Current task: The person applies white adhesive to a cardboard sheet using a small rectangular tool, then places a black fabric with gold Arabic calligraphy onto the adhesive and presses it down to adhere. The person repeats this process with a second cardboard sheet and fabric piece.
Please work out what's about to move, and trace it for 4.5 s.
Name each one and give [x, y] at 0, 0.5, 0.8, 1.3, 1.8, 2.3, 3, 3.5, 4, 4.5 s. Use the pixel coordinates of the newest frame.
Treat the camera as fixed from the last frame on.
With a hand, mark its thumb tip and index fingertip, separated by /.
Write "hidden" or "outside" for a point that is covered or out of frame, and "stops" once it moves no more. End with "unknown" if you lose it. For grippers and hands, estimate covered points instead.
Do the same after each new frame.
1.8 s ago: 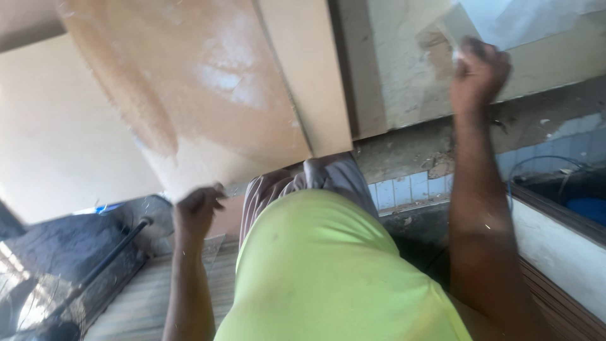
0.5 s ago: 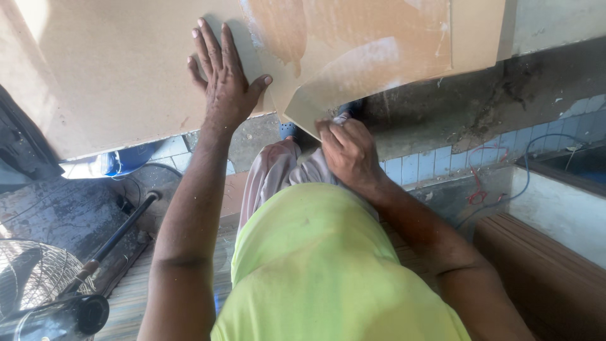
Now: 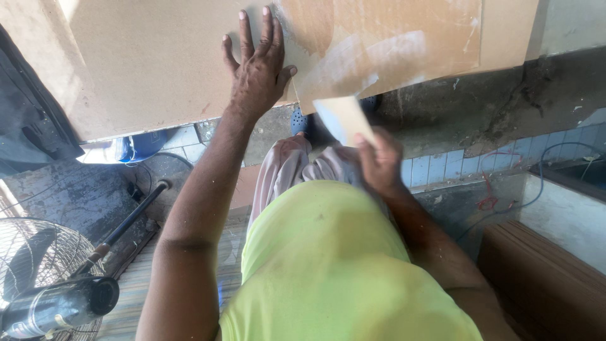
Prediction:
small rectangular glue spreader card: [343, 119] [435, 103] [431, 94] [467, 92] [490, 38] [482, 30] [440, 48] [375, 83] [328, 97] outside
glue-coated brown cardboard sheet: [383, 45] [435, 27] [429, 11] outside [265, 12] [271, 15] [259, 34] [261, 40] [260, 35] [256, 40]
left hand: [295, 71]/[276, 21] [343, 64]/[333, 43] outside outside [287, 109]/[290, 117] [138, 138]/[81, 118] [120, 134]/[99, 132] [125, 137]/[93, 130] [125, 130]/[97, 124] [121, 142]/[88, 139]
right hand: [356, 143]/[353, 137] [443, 120]/[436, 101] [439, 110]/[438, 89] [475, 113]/[474, 92] [502, 54]/[498, 41] [497, 46]/[494, 34] [446, 79]/[444, 63] [405, 90]/[405, 82] [361, 96]/[357, 90] outside

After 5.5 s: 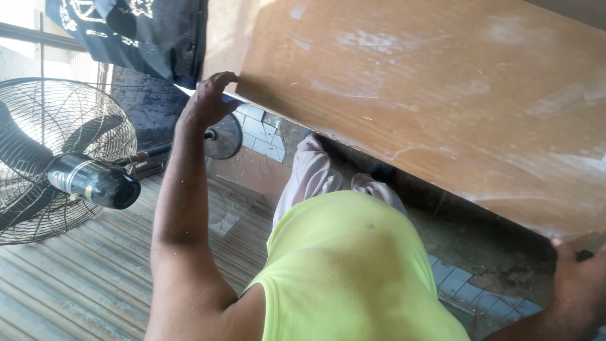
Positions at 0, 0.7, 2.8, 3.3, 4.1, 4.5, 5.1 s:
glue-coated brown cardboard sheet: [431, 99] [476, 125] [476, 125] [476, 125] [476, 125] [476, 125] hidden
black fabric with gold calligraphy: [133, 33] [133, 33] [250, 42] [282, 123] [345, 177] [378, 169] [446, 92]
left hand: [239, 94]/[233, 73] outside unknown
right hand: [549, 250]/[582, 256] [448, 158]/[455, 153] [296, 181]/[306, 173] [386, 243]/[407, 243] [522, 291]/[535, 295] outside outside

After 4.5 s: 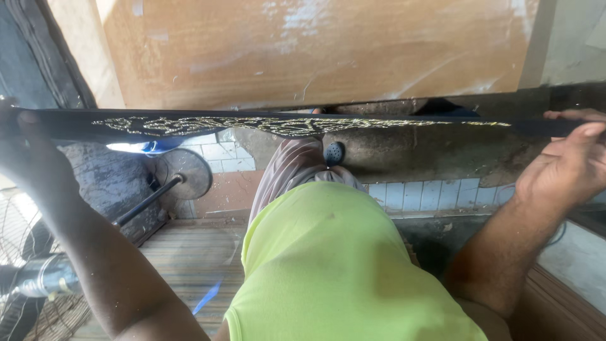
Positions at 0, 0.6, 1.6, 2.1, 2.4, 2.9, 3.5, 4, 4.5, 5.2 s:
black fabric with gold calligraphy: [294, 124] [319, 45] [314, 41] [317, 65] [319, 76] [298, 56] [304, 35] [302, 38] [301, 35] [304, 29]
left hand: [31, 123]/[34, 118] outside outside unknown
right hand: [586, 132]/[581, 132] outside outside unknown

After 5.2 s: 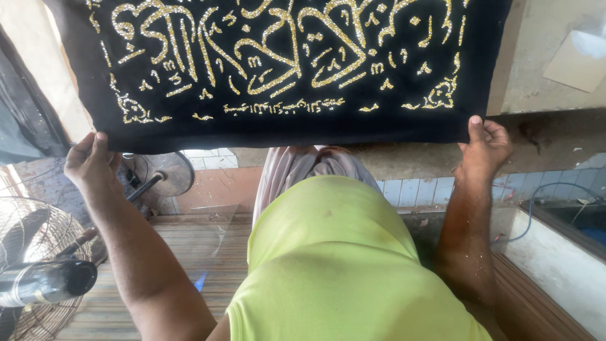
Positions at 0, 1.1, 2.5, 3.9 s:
black fabric with gold calligraphy: [279, 40] [292, 26] outside [283, 2]
left hand: [100, 134]/[96, 134] [59, 24]/[53, 28] outside [143, 23]/outside
right hand: [475, 117]/[480, 123] [478, 120]/[490, 120] outside [446, 22]/outside

